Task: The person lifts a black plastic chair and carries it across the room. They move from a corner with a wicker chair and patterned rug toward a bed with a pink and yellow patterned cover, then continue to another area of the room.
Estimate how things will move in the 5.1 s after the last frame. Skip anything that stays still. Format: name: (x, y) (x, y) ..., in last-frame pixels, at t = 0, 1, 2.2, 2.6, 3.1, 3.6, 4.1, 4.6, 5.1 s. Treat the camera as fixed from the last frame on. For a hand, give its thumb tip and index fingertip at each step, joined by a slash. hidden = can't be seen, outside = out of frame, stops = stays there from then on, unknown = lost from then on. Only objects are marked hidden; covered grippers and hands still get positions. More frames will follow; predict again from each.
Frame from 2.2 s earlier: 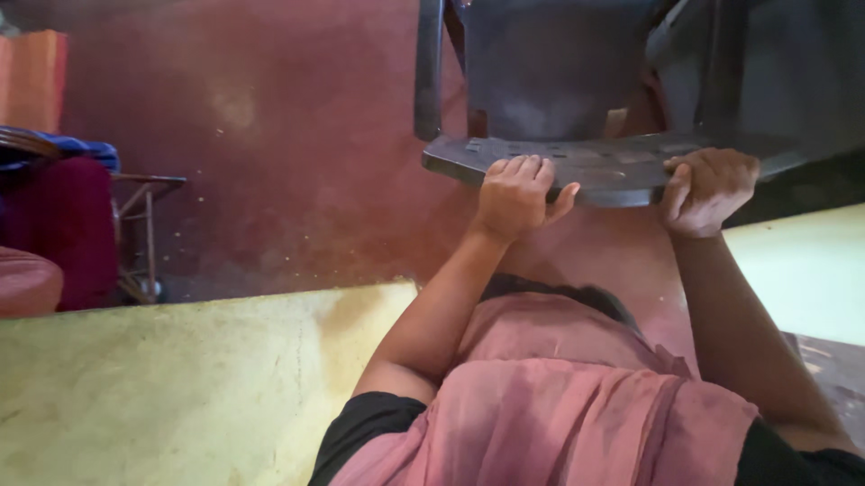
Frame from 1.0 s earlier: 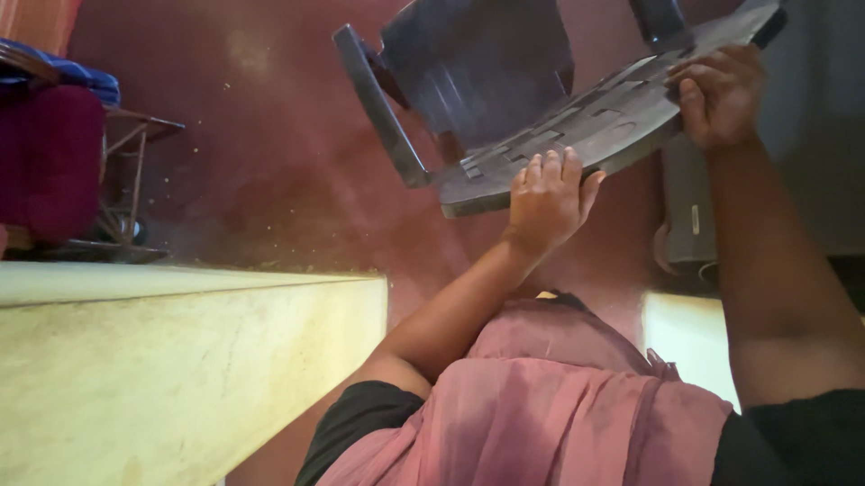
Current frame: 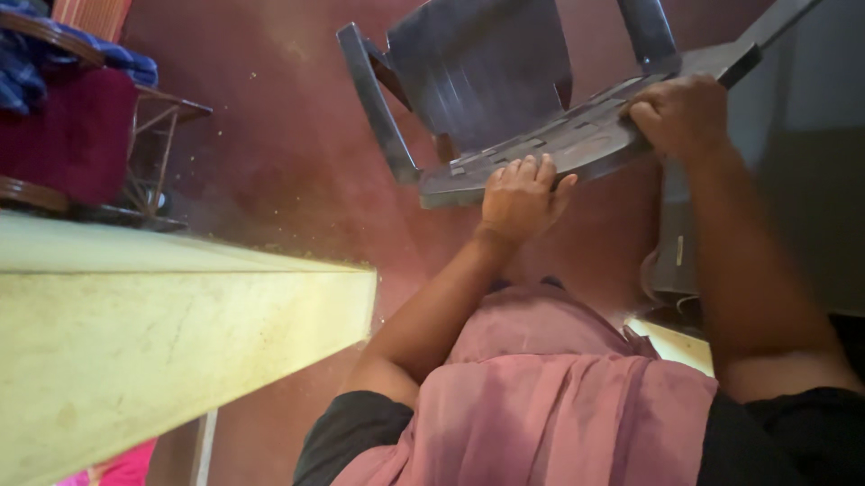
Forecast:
black plastic chair: (520, 105) (529, 56) (449, 11) outside outside outside outside outside outside
left hand: (572, 180)/(548, 156) (518, 128)/(498, 109) (415, 74)/(403, 66) (422, 68)/(409, 52) (507, 39)/(485, 18) outside outside outside outside
right hand: (639, 101)/(635, 107) (607, 104)/(598, 115) (497, 79)/(496, 92) (493, 50)/(497, 65) outside outside outside outside outside

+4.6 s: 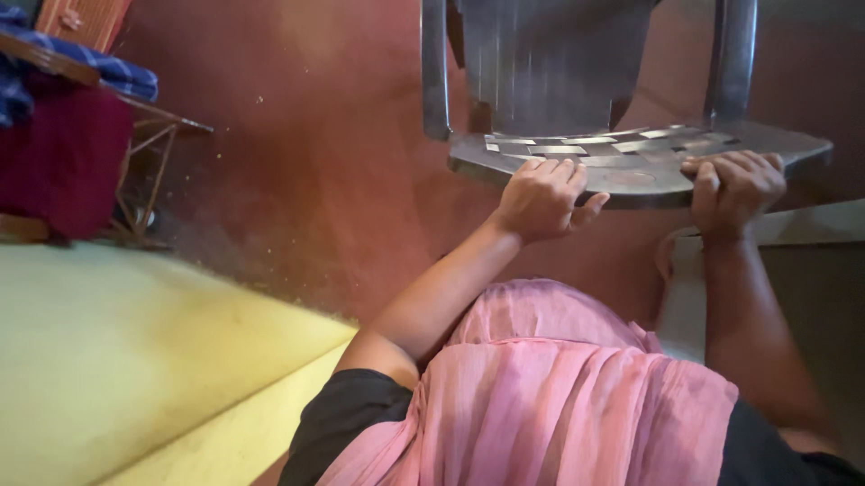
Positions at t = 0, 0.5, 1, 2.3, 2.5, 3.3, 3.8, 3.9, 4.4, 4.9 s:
black plastic chair: (588, 101) (575, 51) (541, 39) outside outside outside outside outside outside outside
left hand: (602, 197)/(580, 170) (544, 121)/(522, 105) (483, 92)/(465, 76) (525, 35)/(503, 23) (559, 27)/(533, 21) (653, 6)/(621, 9) outside outside outside outside
right hand: (717, 172)/(692, 173) (652, 139)/(639, 141) (564, 110)/(565, 121) (623, 35)/(619, 52) (671, 9)/(658, 33) outside outside outside outside outside

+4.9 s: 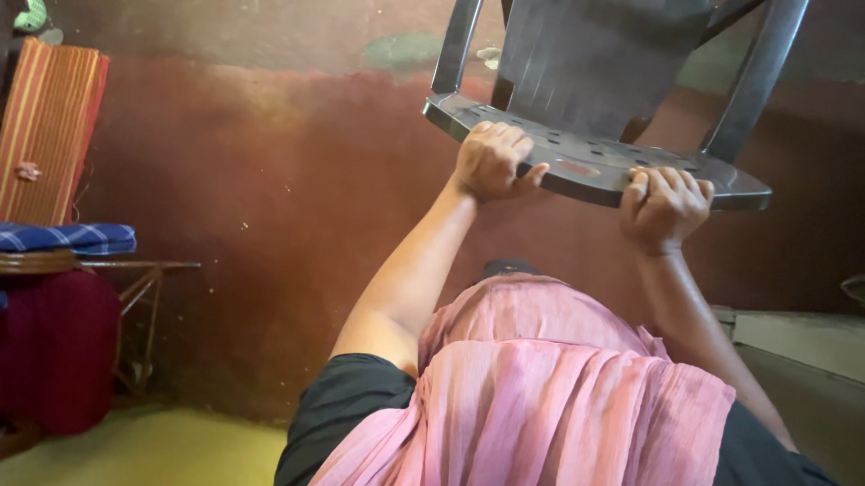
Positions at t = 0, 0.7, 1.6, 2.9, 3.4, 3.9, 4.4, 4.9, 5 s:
black plastic chair: (597, 101) (579, 93) (605, 48) outside outside outside outside outside outside
left hand: (546, 164)/(522, 152) (536, 168)/(516, 142) (614, 126)/(583, 108) (671, 57)/(640, 44) (622, 14)/outside outside outside outside outside
right hand: (644, 180)/(639, 183) (635, 174)/(628, 180) (723, 78)/(719, 98) (774, 44)/(759, 59) (714, 33)/(706, 45) (632, 17)/(634, 26) (637, 14)/(630, 28) outside outside

